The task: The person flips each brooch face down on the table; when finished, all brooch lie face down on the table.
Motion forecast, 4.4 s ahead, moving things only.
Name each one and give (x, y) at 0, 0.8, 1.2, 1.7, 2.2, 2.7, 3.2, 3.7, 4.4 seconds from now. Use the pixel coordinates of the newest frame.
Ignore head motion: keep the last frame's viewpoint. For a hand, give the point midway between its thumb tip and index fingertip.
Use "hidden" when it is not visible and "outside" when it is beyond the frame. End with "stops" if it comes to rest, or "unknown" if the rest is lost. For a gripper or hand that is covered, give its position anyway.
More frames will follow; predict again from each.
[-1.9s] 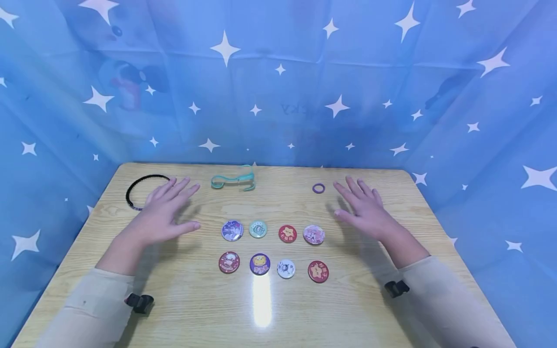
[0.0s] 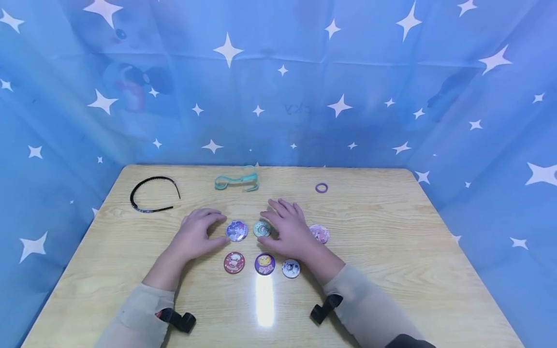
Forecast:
right hand: (266, 227) (248, 229) (248, 230) (248, 229) (249, 227) (251, 224) (249, 227) stops

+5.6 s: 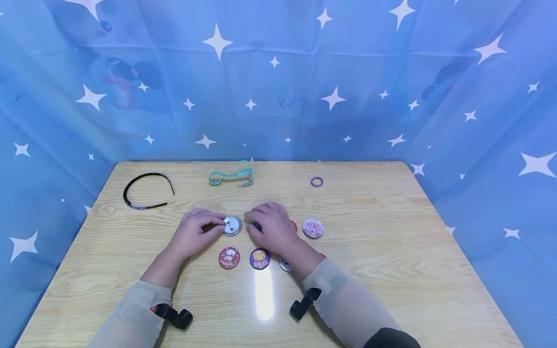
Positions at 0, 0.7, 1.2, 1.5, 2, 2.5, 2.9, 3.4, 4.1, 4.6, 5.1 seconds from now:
left hand: (231, 227) (235, 224) (256, 225) (259, 225) (258, 225) (258, 225) (257, 224) (257, 223) (256, 224) (258, 224) (260, 228)
right hand: (252, 220) (271, 223) (270, 223) (270, 223) (268, 224) (268, 224) (268, 223) (269, 222) (268, 221) (269, 223) (269, 227)

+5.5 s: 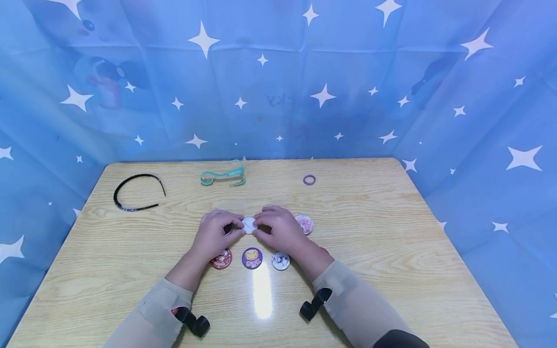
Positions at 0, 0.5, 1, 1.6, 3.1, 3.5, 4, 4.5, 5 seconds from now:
left hand: (251, 230) (251, 231) (251, 230) (259, 227) (281, 227) stops
right hand: (259, 229) (261, 222) (284, 226) (290, 225) stops

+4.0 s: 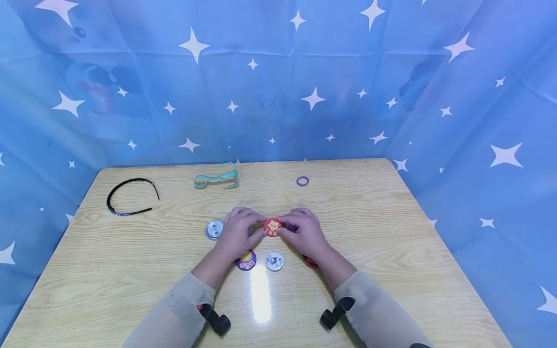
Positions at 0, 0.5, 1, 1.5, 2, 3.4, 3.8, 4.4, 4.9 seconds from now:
left hand: (275, 227) (273, 226) (273, 226) (273, 226) (276, 228) (275, 229) (277, 232) (279, 229) (289, 229)
right hand: (283, 225) (284, 224) (284, 224) (284, 227) (284, 226) (283, 228) (285, 224) (301, 222) (312, 222)

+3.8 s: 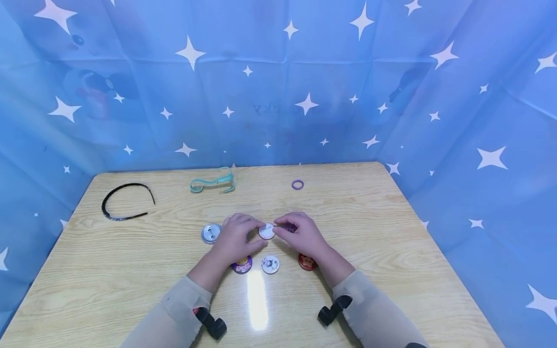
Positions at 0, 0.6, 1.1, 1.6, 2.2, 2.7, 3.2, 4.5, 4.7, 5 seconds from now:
left hand: (273, 235) (274, 232) (285, 232) (292, 231) (294, 229) stops
right hand: (281, 227) (296, 225) (307, 225) (306, 227) (305, 228) (305, 228) (306, 226) stops

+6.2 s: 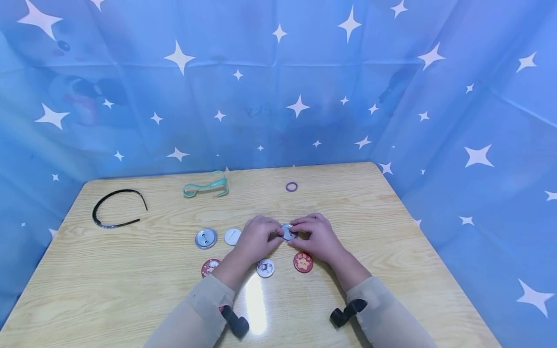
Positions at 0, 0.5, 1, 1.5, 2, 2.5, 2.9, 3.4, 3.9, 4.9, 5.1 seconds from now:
left hand: (290, 238) (291, 238) (274, 239) (243, 248) (221, 261) (219, 269) (217, 270) (216, 269) (212, 265) (211, 279) (211, 282)
right hand: (296, 237) (295, 235) (284, 232) (253, 250) (233, 266) (223, 271) (222, 271) (220, 266) (218, 264) (220, 271) (221, 272)

